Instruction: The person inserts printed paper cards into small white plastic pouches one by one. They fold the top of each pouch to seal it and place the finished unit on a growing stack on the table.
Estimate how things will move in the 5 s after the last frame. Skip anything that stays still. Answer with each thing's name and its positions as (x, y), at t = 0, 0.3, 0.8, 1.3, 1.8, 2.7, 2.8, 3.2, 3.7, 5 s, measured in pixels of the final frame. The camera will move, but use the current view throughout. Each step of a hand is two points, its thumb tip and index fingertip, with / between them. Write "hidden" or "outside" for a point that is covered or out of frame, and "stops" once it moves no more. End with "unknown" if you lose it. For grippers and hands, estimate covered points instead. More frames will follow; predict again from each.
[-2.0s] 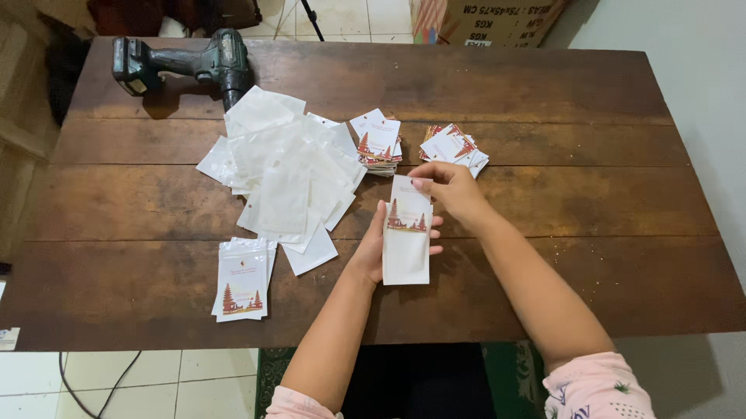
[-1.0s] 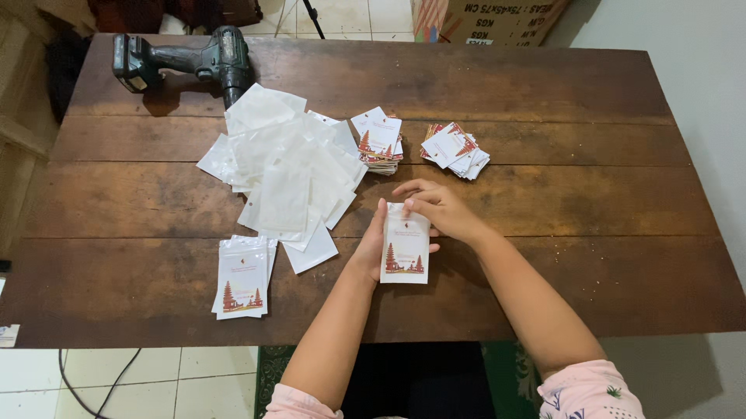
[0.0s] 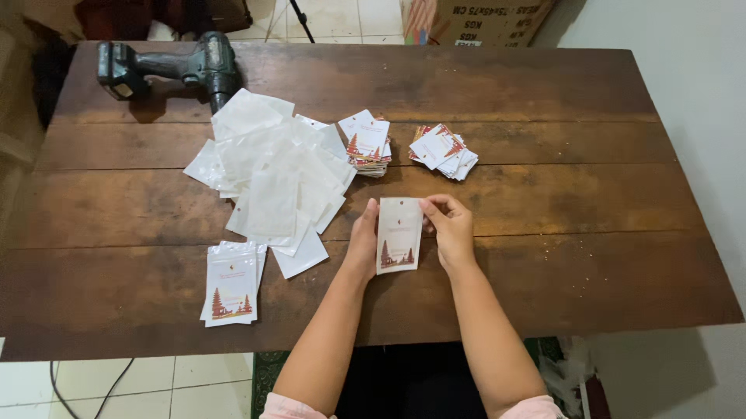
printed paper card: (399, 240) (403, 236) (404, 238) (400, 242) (400, 241) (399, 231) (398, 231) (394, 244) (251, 274) (217, 287)
white plastic pouch: (399, 235) (403, 232) (404, 233) (400, 238) (400, 236) (399, 227) (399, 226) (394, 240) (250, 268) (215, 281)
left hand: (376, 200)/(401, 207) (398, 209)/(397, 209) (399, 209)/(400, 209) (404, 214)/(395, 212) (382, 208)/(392, 218) (381, 203)/(387, 208) (378, 202)/(386, 206) (369, 214)/(370, 214) (225, 268)/(207, 250) (224, 262)/(210, 245)
right hand: (419, 201)/(423, 201) (422, 195)/(421, 196) (402, 201)/(406, 201) (413, 199)/(409, 206) (412, 198)/(406, 205) (417, 200)/(414, 200) (418, 199)/(415, 200) (403, 232)/(410, 209) (266, 270)/(267, 253) (257, 265)/(254, 254)

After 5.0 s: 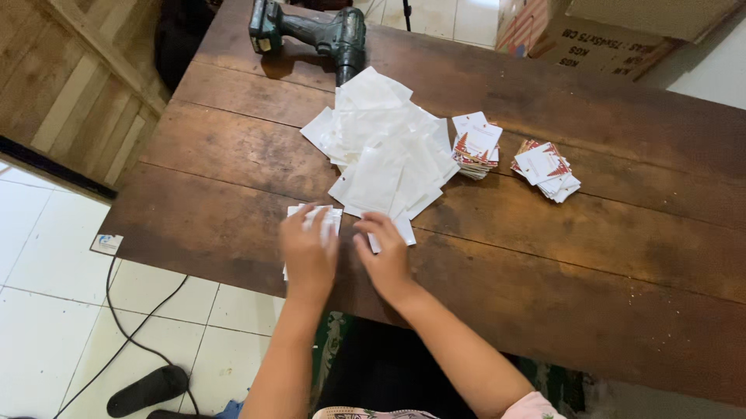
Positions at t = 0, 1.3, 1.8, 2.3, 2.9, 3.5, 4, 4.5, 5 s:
white plastic pouch: (377, 177) (454, 199) (482, 258) (482, 266) (481, 272) stops
printed paper card: (540, 163) (540, 163) (540, 163) (540, 163) (540, 163) (531, 170) (545, 175) (557, 171) (504, 237)
left hand: (327, 226)/(321, 207) (394, 240)/(386, 229) (428, 255)/(429, 242) (475, 294)/(477, 274) (522, 210)/(533, 194) (521, 202)/(524, 194) (523, 203)/(524, 192) (544, 203)/(543, 179) (492, 246)/(490, 218)
right hand: (355, 237)/(355, 226) (463, 215)/(472, 200) (487, 280)/(495, 268) (491, 287)/(493, 279) (559, 185)/(559, 172) (546, 174)/(539, 158) (551, 175)/(562, 163) (570, 175)/(581, 174) (515, 242)/(518, 221)

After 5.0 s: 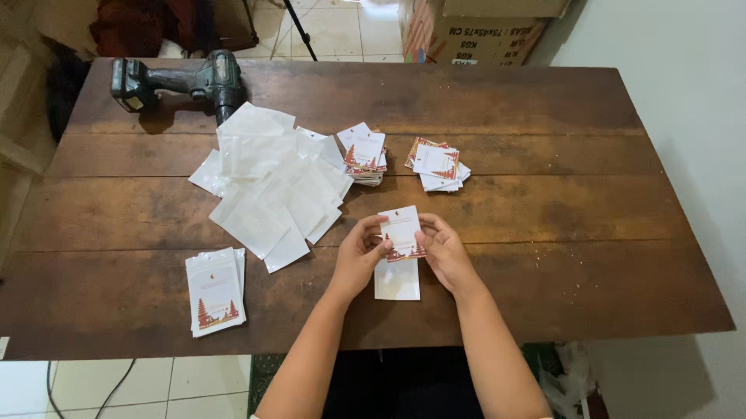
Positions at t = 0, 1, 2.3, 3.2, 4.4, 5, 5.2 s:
white plastic pouch: (397, 271) (393, 267) (376, 251) (381, 254) stops
printed paper card: (402, 233) (410, 230) (414, 246) (410, 253) stops
left hand: (392, 244)/(386, 218) (381, 248)/(374, 233) (347, 213)/(389, 208) (366, 207)/(397, 216) (368, 210)/(400, 218) (366, 212)/(398, 225) (371, 210)/(401, 224)
right hand: (412, 235)/(412, 215) (419, 221)/(424, 210) (424, 241)/(427, 226) (384, 225)/(385, 219) (386, 240)/(387, 234) (388, 247)/(386, 245) (389, 245)/(386, 241)

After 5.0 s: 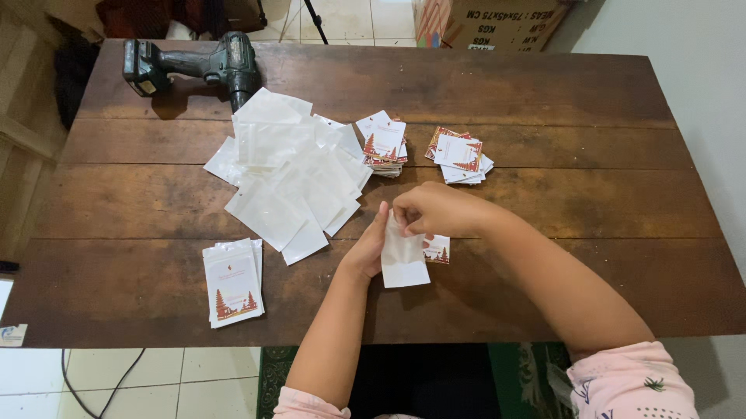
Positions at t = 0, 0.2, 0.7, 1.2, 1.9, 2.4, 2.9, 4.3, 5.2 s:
printed paper card: (435, 246) (435, 246) (435, 246) (435, 246) (462, 188) (436, 186) (433, 186) (433, 197) (432, 202)
left hand: (387, 200)/(419, 215) (392, 199)/(423, 213) (388, 201)/(415, 214) (378, 194)/(417, 196) (384, 196)/(422, 199) (394, 200)/(423, 204) (397, 201)/(428, 206) (404, 201)/(432, 225) (406, 205)/(430, 224)
right hand: (410, 237)/(408, 235) (410, 234)/(407, 230) (407, 228)/(401, 225) (437, 240)/(439, 207) (468, 196)/(473, 166) (439, 184)/(432, 164) (436, 183)/(430, 168) (441, 194)/(426, 185) (440, 195)/(426, 190)

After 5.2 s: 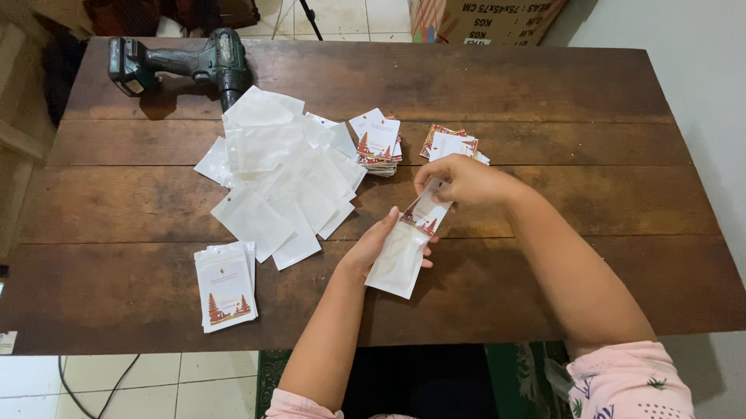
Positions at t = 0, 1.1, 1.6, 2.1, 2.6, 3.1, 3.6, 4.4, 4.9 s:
white plastic pouch: (397, 256) (404, 255) (411, 253) (405, 253) (404, 248) (404, 251) (405, 252) (407, 243) (413, 228)
printed paper card: (428, 207) (414, 213) (414, 211) (410, 220) (405, 236) (405, 248) (405, 254) (407, 249) (413, 234)
left hand: (402, 208)/(427, 227) (386, 200)/(433, 228) (385, 201)/(435, 215) (391, 203)/(428, 211) (383, 201)/(422, 206) (385, 203)/(418, 199) (384, 203)/(414, 198) (381, 201)/(403, 204) (412, 208)/(411, 208)
right hand: (436, 197)/(423, 192) (421, 205)/(404, 197) (417, 200)/(412, 178) (412, 200)/(414, 189) (418, 198)/(404, 208) (416, 202)/(406, 221) (412, 209)/(407, 225) (409, 221)/(412, 192) (420, 200)/(424, 195)

